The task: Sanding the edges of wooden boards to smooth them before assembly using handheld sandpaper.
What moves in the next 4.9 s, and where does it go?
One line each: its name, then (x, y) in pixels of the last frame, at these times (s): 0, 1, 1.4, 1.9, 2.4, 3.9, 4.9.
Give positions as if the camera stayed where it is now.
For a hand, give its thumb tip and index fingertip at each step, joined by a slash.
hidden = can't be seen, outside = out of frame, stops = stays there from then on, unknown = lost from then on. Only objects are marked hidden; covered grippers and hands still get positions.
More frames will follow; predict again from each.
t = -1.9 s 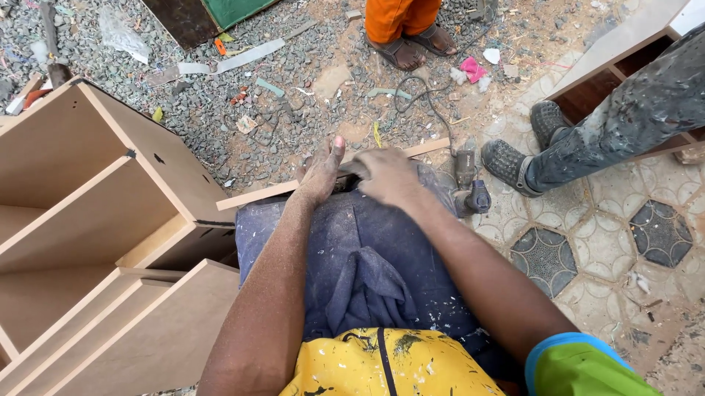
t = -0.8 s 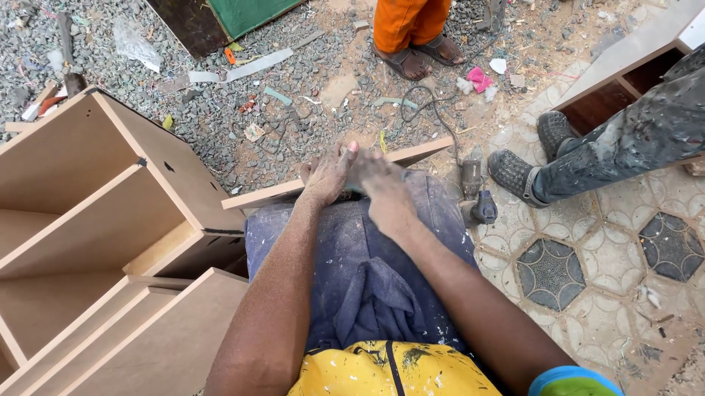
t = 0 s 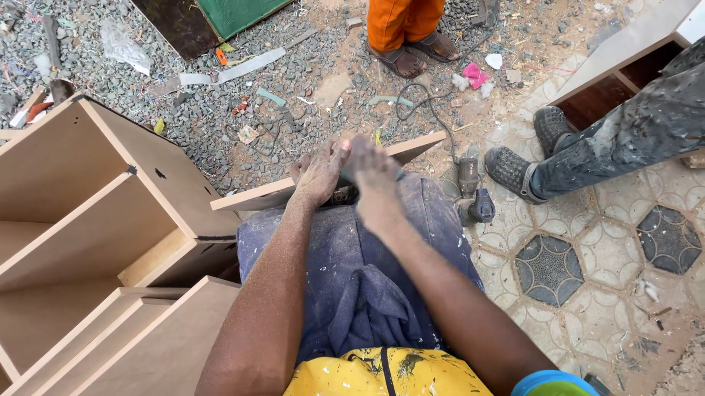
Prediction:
piece of dark sandpaper: (363, 161) (461, 152) (449, 153) (438, 157) (445, 155) (396, 152) (434, 145)
left hand: (350, 143)/(334, 146) (367, 167)/(343, 158) (364, 181)/(341, 161) (411, 173)/(421, 149) (342, 177)/(336, 170) (331, 184)/(318, 186) (354, 207)/(326, 176)
right hand: (380, 195)/(359, 148) (446, 175)/(464, 133) (443, 187)/(423, 155) (442, 189)/(421, 157) (454, 180)/(454, 133) (414, 172)/(390, 155) (433, 168)/(436, 139)

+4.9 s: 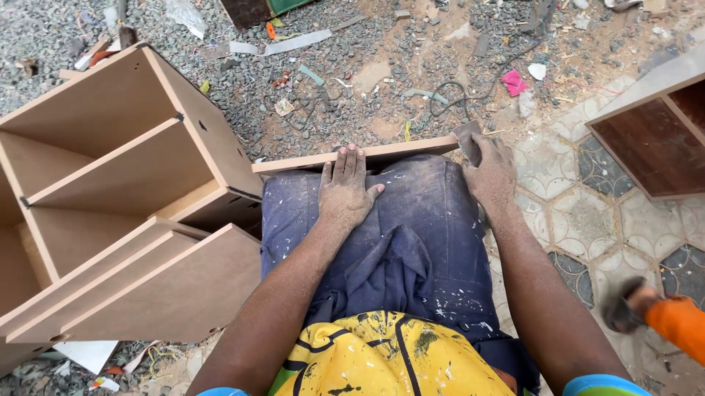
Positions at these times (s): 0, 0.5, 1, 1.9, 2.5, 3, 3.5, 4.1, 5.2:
light brown wooden board: (358, 155) (353, 157) (365, 157) (357, 158) (362, 146) (417, 132) (415, 148) (340, 131) (367, 161)
piece of dark sandpaper: (469, 141) (464, 139) (333, 156) (365, 150) (352, 144) (374, 123) (449, 130) (473, 108) (456, 118)
left hand: (382, 186)/(360, 154) (322, 172)/(274, 160) (305, 179)/(289, 166) (302, 165)/(272, 164) (286, 144)/(252, 142) (332, 140)/(341, 123) (390, 149)/(380, 149) (411, 115)/(396, 110) (377, 170)/(359, 163)
right hand: (464, 162)/(472, 136) (465, 163)/(469, 138) (331, 175)/(317, 162) (366, 164)/(360, 136) (357, 162)/(354, 126) (365, 136)/(378, 104) (429, 128)/(451, 113) (461, 107)/(483, 89) (442, 129)/(467, 93)

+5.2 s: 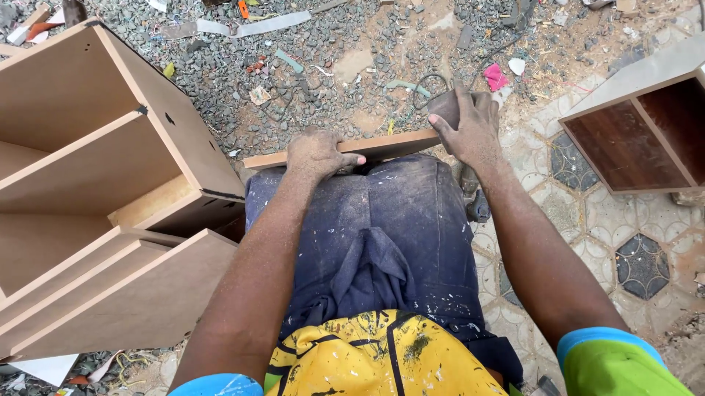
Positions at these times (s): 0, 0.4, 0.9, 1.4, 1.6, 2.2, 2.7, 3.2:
light brown wooden board: (352, 150) (363, 155) (359, 155) (362, 151) (365, 149) stops
piece of dark sandpaper: (444, 108) (399, 148) (425, 141) (433, 135) (421, 136) (391, 123) (405, 140) (498, 124)
left hand: (363, 160)/(343, 151) (351, 167)/(330, 162) (344, 163)/(334, 161) (347, 156)/(336, 160) (348, 154)/(335, 158) (346, 147)/(336, 154) (351, 156)/(337, 158) (354, 158)/(335, 156)
right hand: (430, 119)/(456, 82) (401, 153)/(390, 149) (419, 140)/(425, 137) (429, 136)/(433, 121) (408, 145)/(408, 137) (376, 126)/(402, 100) (413, 126)/(436, 154) (482, 124)/(495, 123)

